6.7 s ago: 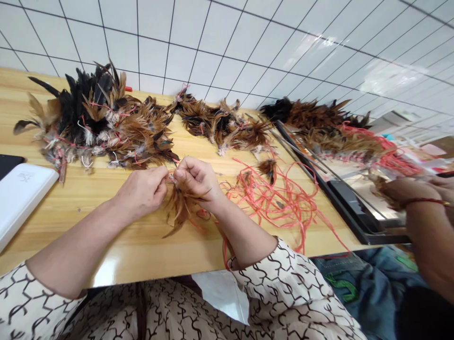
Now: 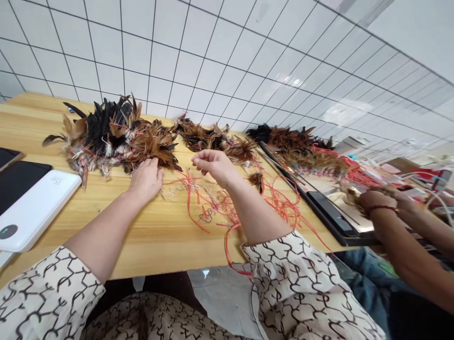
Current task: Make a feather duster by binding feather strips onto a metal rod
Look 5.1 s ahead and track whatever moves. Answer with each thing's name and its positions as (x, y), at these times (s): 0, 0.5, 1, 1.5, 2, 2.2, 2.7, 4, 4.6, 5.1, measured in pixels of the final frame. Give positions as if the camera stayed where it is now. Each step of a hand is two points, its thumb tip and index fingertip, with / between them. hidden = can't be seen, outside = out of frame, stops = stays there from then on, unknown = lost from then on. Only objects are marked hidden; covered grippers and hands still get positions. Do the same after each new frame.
brown feather bundle with long dark feather: hidden (217, 143) (214, 132) (177, 156) (164, 186) (163, 188) (156, 196) (171, 186) stops
left hand: (159, 168)/(159, 162) (163, 168)/(161, 167) (165, 167)/(166, 166) (178, 173)/(182, 174) (182, 185)/(185, 183) (177, 183)/(178, 186) (176, 187)/(175, 189) (168, 185)/(171, 187) stops
right hand: (192, 161)/(194, 162) (205, 153)/(208, 152) (212, 145)/(217, 146) (189, 167)/(193, 170) (180, 183)/(187, 186) (178, 177)/(187, 186) (174, 179)/(183, 186) (185, 180)/(184, 181) (174, 185)/(175, 186) (177, 186)/(176, 188)

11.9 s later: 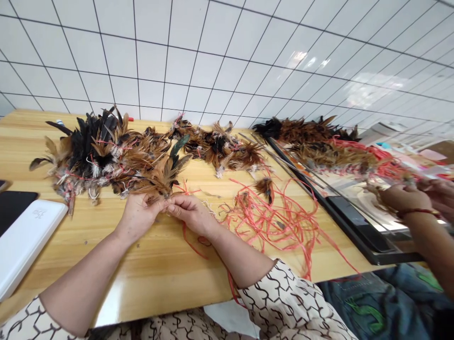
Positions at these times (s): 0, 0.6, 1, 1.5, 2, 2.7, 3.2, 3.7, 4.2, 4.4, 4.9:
brown feather bundle with long dark feather: (165, 174) (165, 173) (151, 161) (148, 161) (150, 161) (154, 165) (152, 163) (157, 166) (148, 163) stops
small light brown feather tuft: hidden hidden hidden hidden hidden (215, 149) (194, 157) (168, 187) (164, 183) (165, 183) (183, 165)
left hand: (174, 198)/(163, 207) (168, 197)/(162, 208) (159, 185)/(156, 191) (160, 184)/(157, 189) (162, 185)/(157, 191) (166, 186)/(161, 191) (166, 188)/(162, 189) (172, 196)/(166, 195) (165, 189)/(158, 189) (167, 190)/(158, 192) (166, 188)/(161, 188)
right hand: (167, 208)/(167, 215) (165, 208)/(165, 215) (167, 212)/(169, 218) (170, 222)/(166, 227) (177, 206)/(172, 208) (214, 147)/(210, 151) (224, 145)/(202, 148) (181, 180)/(169, 179) (155, 199)/(163, 198) (154, 198)/(164, 198) (186, 179)/(191, 178)

